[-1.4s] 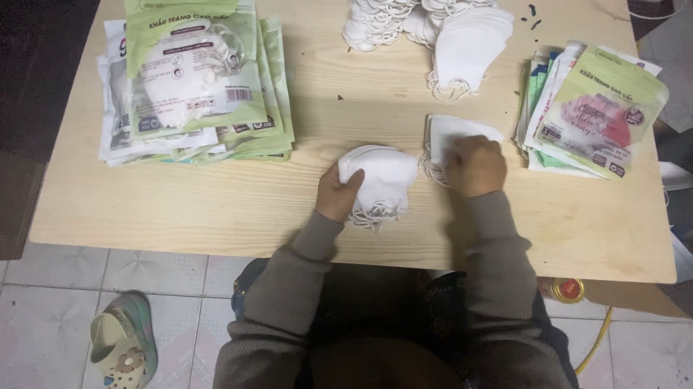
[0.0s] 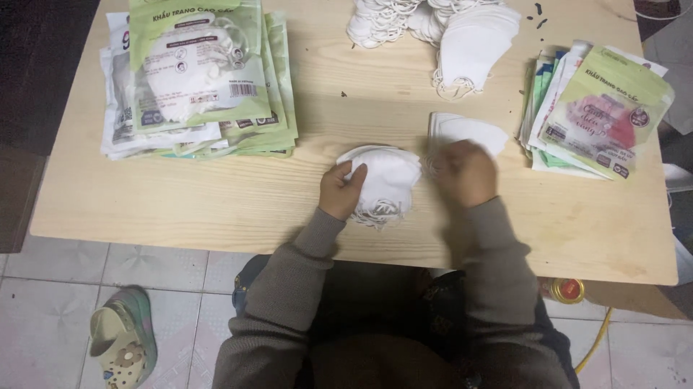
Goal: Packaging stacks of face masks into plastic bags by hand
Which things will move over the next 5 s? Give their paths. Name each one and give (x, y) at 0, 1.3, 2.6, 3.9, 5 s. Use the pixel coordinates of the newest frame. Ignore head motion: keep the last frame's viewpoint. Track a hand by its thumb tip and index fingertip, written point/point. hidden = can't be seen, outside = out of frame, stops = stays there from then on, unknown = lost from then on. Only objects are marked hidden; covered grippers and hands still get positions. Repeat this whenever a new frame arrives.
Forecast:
right hand: (439, 156)/(441, 151) (385, 186)/(388, 181) (416, 176)/(415, 177) (379, 188)/(378, 186) (454, 161)/(449, 160)

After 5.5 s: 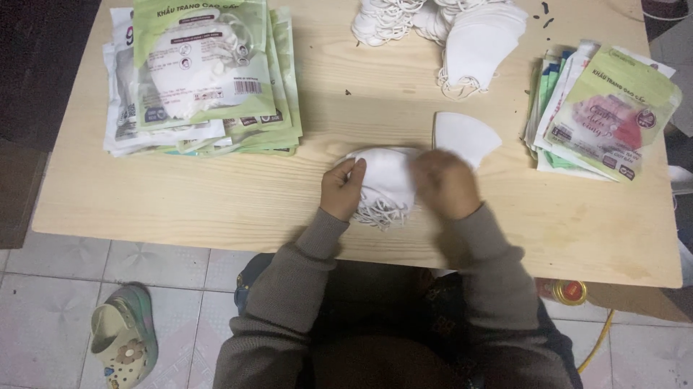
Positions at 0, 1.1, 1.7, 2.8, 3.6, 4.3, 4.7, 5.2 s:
stack of white face masks: (383, 182) (386, 177) (388, 174) (396, 180) stops
left hand: (357, 161)/(367, 162) (356, 156)/(368, 152) (353, 153)/(367, 154) (366, 161)/(375, 155) (367, 162)/(373, 154) (372, 163)/(376, 151) (374, 165)/(377, 153) (372, 165)/(375, 157)
right hand: (413, 166)/(410, 167) (474, 139)/(476, 138) (422, 168)/(424, 167) (472, 135)/(474, 126) (500, 126)/(510, 124) (410, 167)/(416, 163) (459, 139)/(479, 119) (458, 145)/(472, 134)

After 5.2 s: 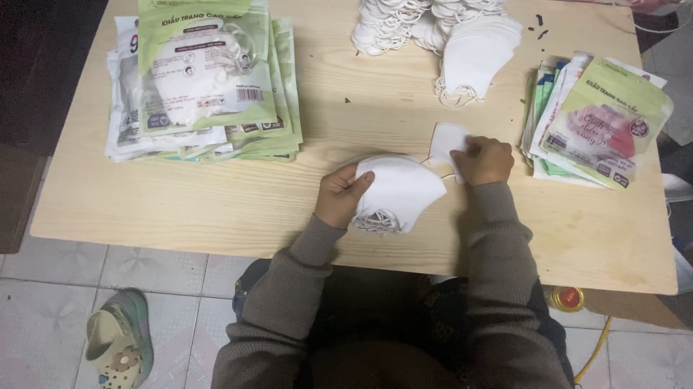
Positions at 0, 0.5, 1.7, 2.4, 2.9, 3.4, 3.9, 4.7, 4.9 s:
stack of white face masks: (395, 190) (391, 189) (366, 172) (360, 171) (373, 183) (363, 175) (366, 179) (383, 190) (374, 191)
left hand: (370, 173)/(374, 165) (367, 171)/(370, 164) (333, 155)/(334, 142) (329, 156)/(331, 146) (350, 163)/(353, 156) (339, 160)/(344, 152) (348, 163)/(354, 155) (356, 171)/(367, 168) (357, 166)/(367, 163)
right hand: (455, 153)/(469, 142) (462, 150)/(475, 136) (425, 150)/(432, 137) (424, 186)/(424, 157) (448, 155)/(463, 130) (474, 146)/(476, 137) (438, 166)/(441, 152) (405, 164)/(413, 158) (426, 168)/(429, 160)

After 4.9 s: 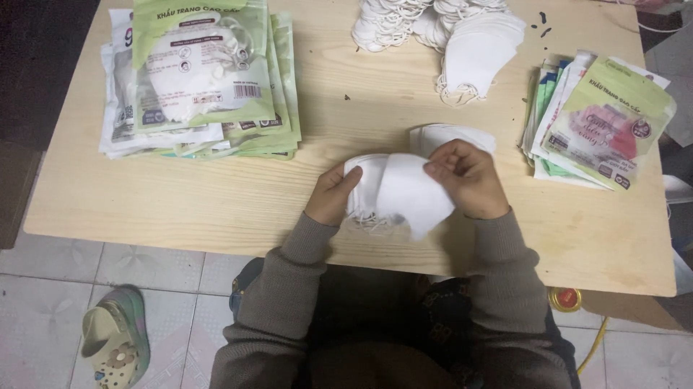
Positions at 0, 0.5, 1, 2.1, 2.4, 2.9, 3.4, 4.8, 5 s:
stack of white face masks: (374, 189) (387, 196) (380, 188) (384, 188) (383, 187) (381, 187) (381, 185) (370, 177) (375, 180)
left hand: (357, 164)/(367, 160) (373, 178)/(375, 170) (364, 172)/(363, 163) (360, 164)/(365, 156) (361, 165)/(364, 157) (358, 160)/(366, 154) (363, 170)/(363, 158) (353, 163)/(351, 151) (361, 165)/(360, 153)
right hand: (427, 167)/(430, 158) (410, 161)/(414, 155) (450, 158)/(476, 128) (412, 169)/(417, 157) (416, 166)/(422, 155) (400, 171)/(406, 163) (427, 149)/(428, 144) (451, 152)/(453, 148) (408, 170)/(408, 167)

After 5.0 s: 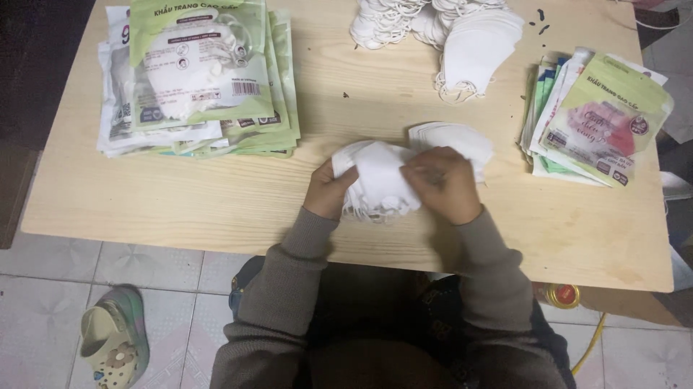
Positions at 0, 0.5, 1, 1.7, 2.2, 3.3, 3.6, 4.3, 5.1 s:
stack of white face masks: (374, 178) (379, 178) (379, 179) (373, 186) (362, 208) (365, 187) (365, 186) (379, 207) (383, 189)
left hand: (359, 164)/(358, 151) (359, 160)/(356, 147) (359, 162)/(356, 150) (364, 159)/(363, 155) (347, 190)/(326, 161) (321, 166)/(338, 146) (328, 165)/(345, 143) (325, 160)/(361, 156) (367, 188)/(353, 161)
right hand: (407, 169)/(407, 166) (454, 157)/(460, 145) (461, 149)/(460, 145) (387, 185)/(384, 181) (384, 228)/(389, 180) (356, 209)/(370, 173) (353, 215)/(379, 169) (396, 193)/(396, 184) (396, 197)/(400, 180)

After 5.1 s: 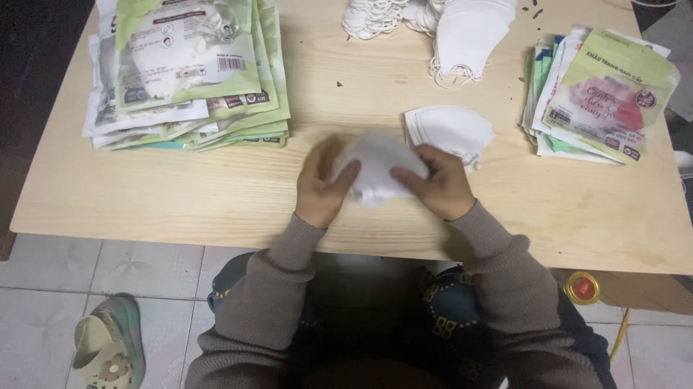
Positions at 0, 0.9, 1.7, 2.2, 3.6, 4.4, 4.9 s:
stack of white face masks: (378, 166) (360, 197) (359, 197) (362, 197) (367, 196) stops
left hand: (361, 165)/(345, 139) (329, 138)/(362, 152) (328, 144)/(358, 156) (328, 145)/(358, 156) (331, 145)/(354, 155) stops
right hand: (393, 176)/(396, 158) (376, 211)/(375, 188) (381, 202)/(380, 178) (376, 215)/(375, 194) (379, 200)/(375, 184) (382, 200)/(377, 177) (378, 204)/(375, 184)

